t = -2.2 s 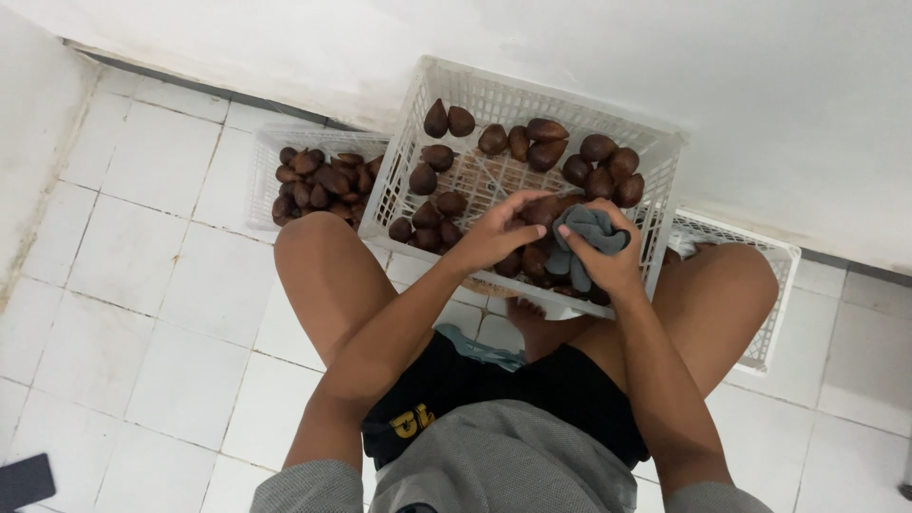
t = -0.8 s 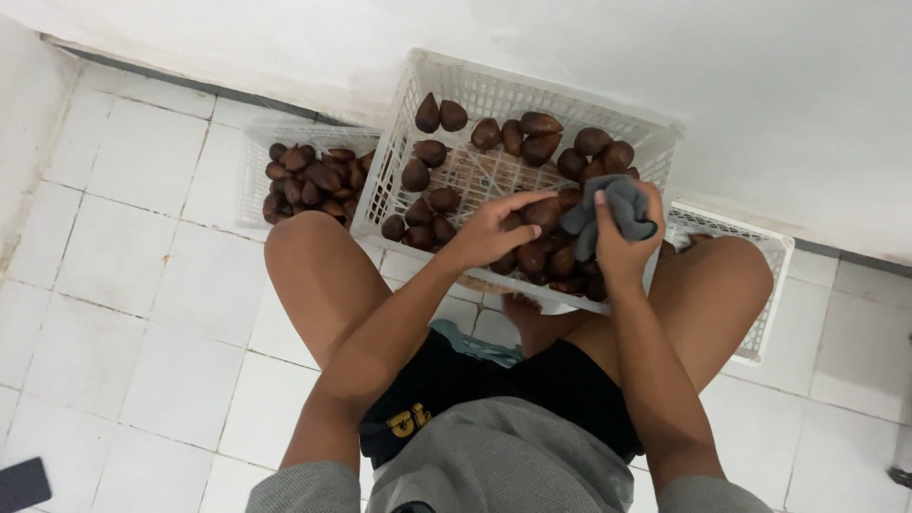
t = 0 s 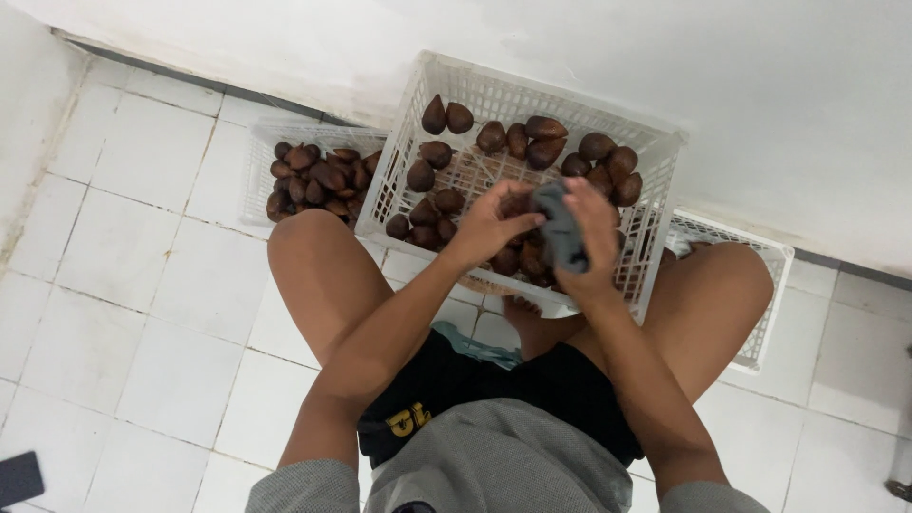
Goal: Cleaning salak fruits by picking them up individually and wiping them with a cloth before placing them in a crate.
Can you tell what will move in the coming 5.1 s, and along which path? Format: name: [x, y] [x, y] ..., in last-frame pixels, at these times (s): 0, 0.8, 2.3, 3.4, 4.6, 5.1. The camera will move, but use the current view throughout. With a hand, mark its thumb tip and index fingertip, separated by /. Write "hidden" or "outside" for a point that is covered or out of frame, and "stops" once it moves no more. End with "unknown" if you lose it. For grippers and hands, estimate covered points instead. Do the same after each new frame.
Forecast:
grey cloth: [559, 225] [617, 199] [563, 214] [561, 224] [559, 220] [552, 214]
brown salak fruit: [522, 208] [552, 221] [540, 210] [530, 195] [534, 207] [527, 195]
left hand: [540, 222]/[535, 194] [553, 239]/[555, 200] [547, 230]/[531, 202] [539, 205]/[524, 178] [543, 216]/[541, 185] [530, 205]/[523, 183]
right hand: [552, 228]/[564, 193] [644, 172]/[629, 174] [576, 188]/[574, 191] [581, 201]/[586, 197] [547, 196]/[545, 202] [545, 211]/[552, 172]

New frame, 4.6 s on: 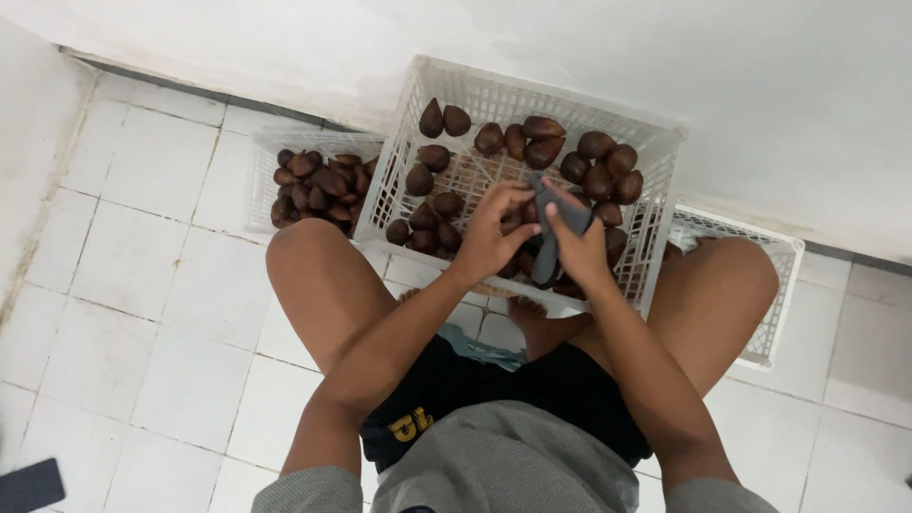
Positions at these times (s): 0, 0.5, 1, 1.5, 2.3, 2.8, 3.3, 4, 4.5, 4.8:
grey cloth: [553, 222] [544, 218] [567, 225] [579, 222] [582, 208] [554, 214] [539, 211] [540, 207] [550, 206] [570, 200]
brown salak fruit: [527, 211] [520, 200] [543, 225] [547, 226] [524, 198] [525, 207] [510, 208] [515, 193] stops
left hand: [537, 220]/[532, 189] [523, 209]/[516, 187] [550, 236]/[534, 212] [549, 239]/[535, 210] [520, 197]/[525, 175] [522, 208]/[529, 185] [522, 209]/[523, 183] [518, 203]/[519, 175] [530, 208]/[528, 174] [515, 198]/[521, 176]
right hand: [539, 199]/[539, 206] [537, 215]/[542, 176] [572, 191]/[567, 203] [594, 194]/[575, 222] [608, 205]/[602, 175] [554, 209]/[555, 174] [530, 224]/[536, 188] [535, 226]/[526, 196] [554, 214]/[534, 194] [581, 209]/[556, 178]

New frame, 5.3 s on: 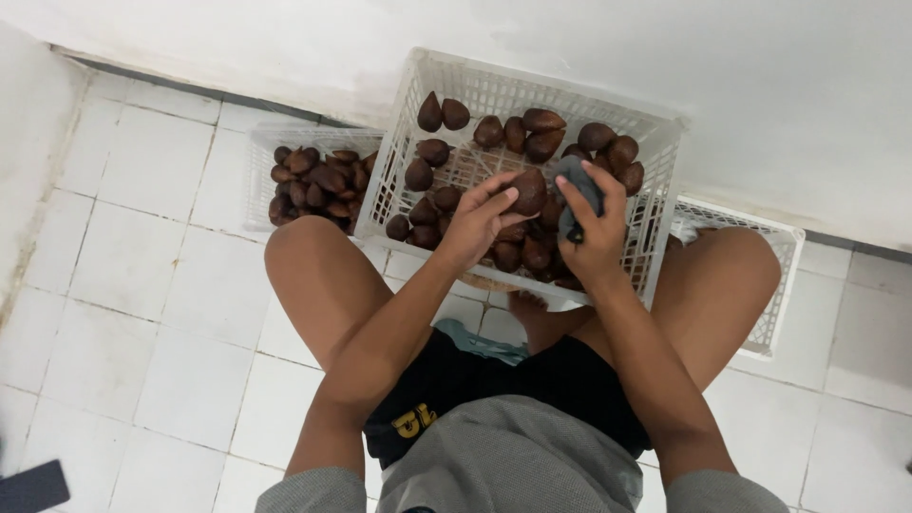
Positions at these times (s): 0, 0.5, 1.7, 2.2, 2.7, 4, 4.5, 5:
brown salak fruit: [526, 191] [524, 191] [522, 192] [521, 195] [519, 195] [515, 202] [508, 202] [516, 203]
left hand: [514, 188]/[524, 172] [512, 190]/[522, 173] [522, 206]/[527, 170] [523, 204]/[532, 168] [506, 182]/[530, 166] [510, 185]/[528, 182] [495, 182]/[529, 184] [512, 190]/[532, 189]

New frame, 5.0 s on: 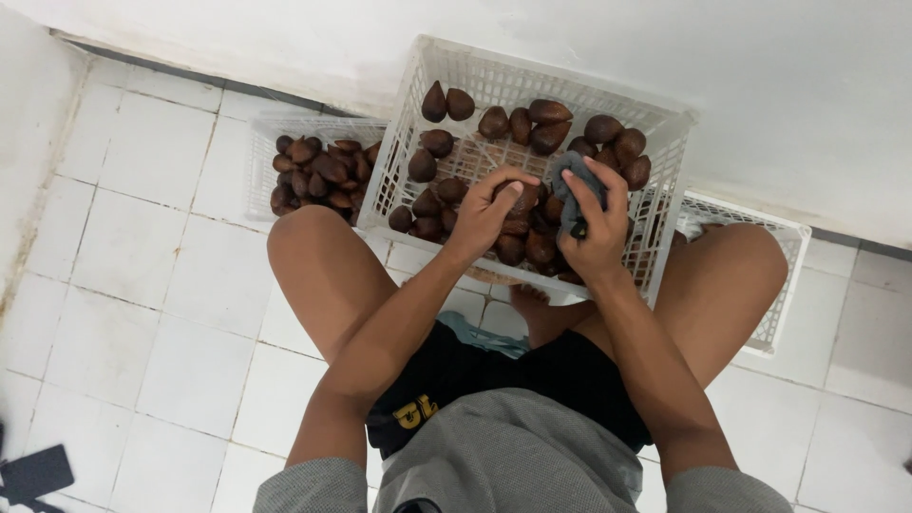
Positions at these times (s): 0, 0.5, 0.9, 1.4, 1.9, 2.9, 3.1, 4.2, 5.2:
left hand: [516, 182]/[537, 182] [510, 175]/[534, 176] [510, 176]/[541, 175] [518, 185]/[536, 170] [514, 177]/[539, 159] [517, 181]/[541, 169] [514, 172]/[542, 167] [518, 193]/[545, 176] [517, 195]/[544, 175]

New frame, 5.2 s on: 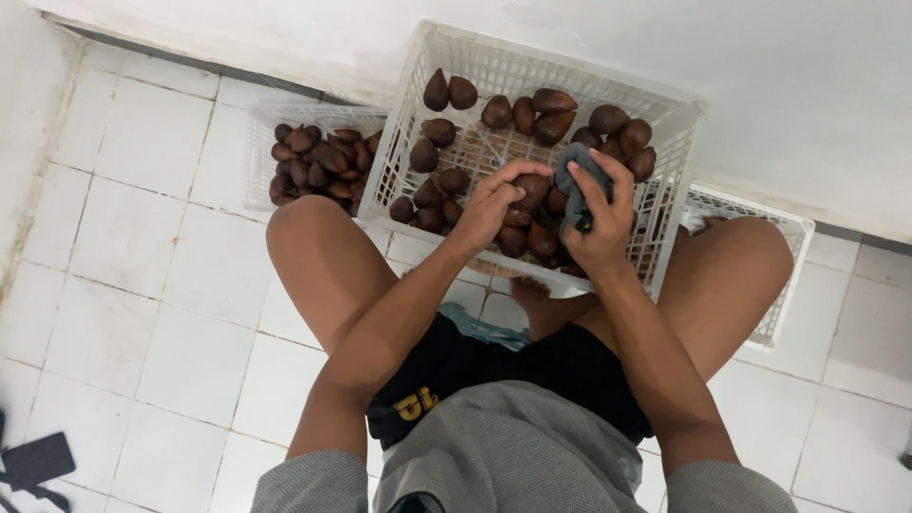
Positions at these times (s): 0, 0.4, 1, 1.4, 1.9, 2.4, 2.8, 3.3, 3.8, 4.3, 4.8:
grey cloth: [579, 178] [578, 177] [579, 176] [580, 177] [549, 204] [613, 198] [603, 192] [570, 214] [592, 196] [572, 216] [568, 215]
brown salak fruit: [530, 190] [527, 189] [529, 188] [532, 187] [524, 204] [565, 220] [543, 182] [544, 187] [531, 176] [540, 186] [531, 180]
left hand: [520, 187]/[547, 168] [515, 175]/[548, 165] [518, 171]/[553, 158] [517, 174]/[549, 160] [547, 211]/[552, 173] [554, 236]/[572, 209] [538, 184]/[547, 153] [548, 205]/[534, 168] [539, 195]/[526, 158] [529, 197]/[536, 167] [538, 201]/[527, 153]
right hand: [582, 184]/[569, 158] [581, 185]/[569, 158] [581, 184]/[568, 156] [582, 185]/[570, 156] [539, 217]/[537, 167] [627, 156]/[606, 190] [641, 169]/[627, 148] [581, 179]/[575, 174] [638, 153]/[641, 165] [593, 174]/[603, 175] [586, 172]/[597, 177]

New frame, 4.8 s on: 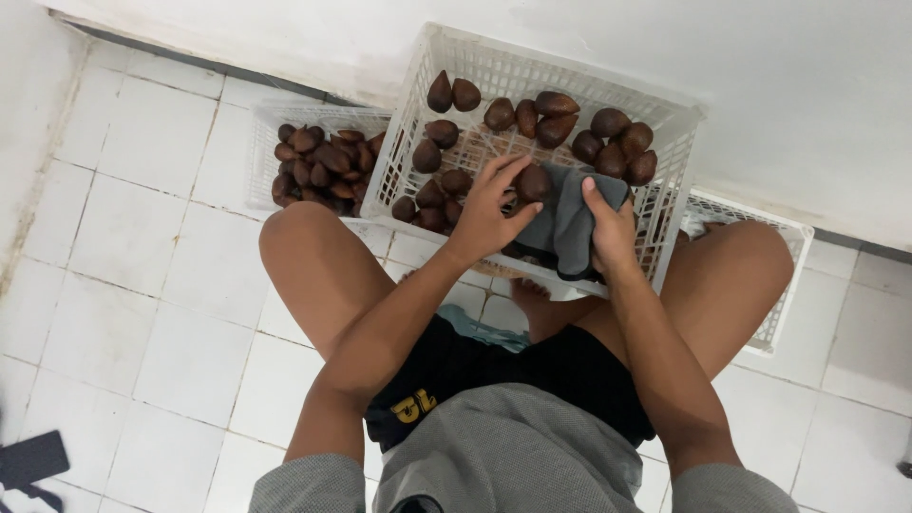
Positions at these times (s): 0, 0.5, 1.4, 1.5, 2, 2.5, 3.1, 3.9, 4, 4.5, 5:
brown salak fruit: [533, 182] [526, 183] [527, 184] [527, 184] [525, 184] [526, 184] [525, 186] [535, 200] stops
left hand: [539, 204]/[530, 155] [537, 195]/[535, 154] [529, 200]/[537, 157] [530, 199]/[538, 158] [531, 199]/[533, 160] [532, 200]/[534, 163] [530, 199]/[534, 161] [542, 215]/[548, 176] stops
right hand: [587, 176]/[598, 181] [584, 177]/[596, 183] [581, 178]/[596, 182] [582, 178]/[594, 183] [579, 176]/[593, 183] [577, 175]/[592, 182] [578, 176]/[593, 183] [550, 189]/[550, 192] [555, 186]/[556, 186] [565, 183]/[563, 180] [565, 185]/[567, 170]

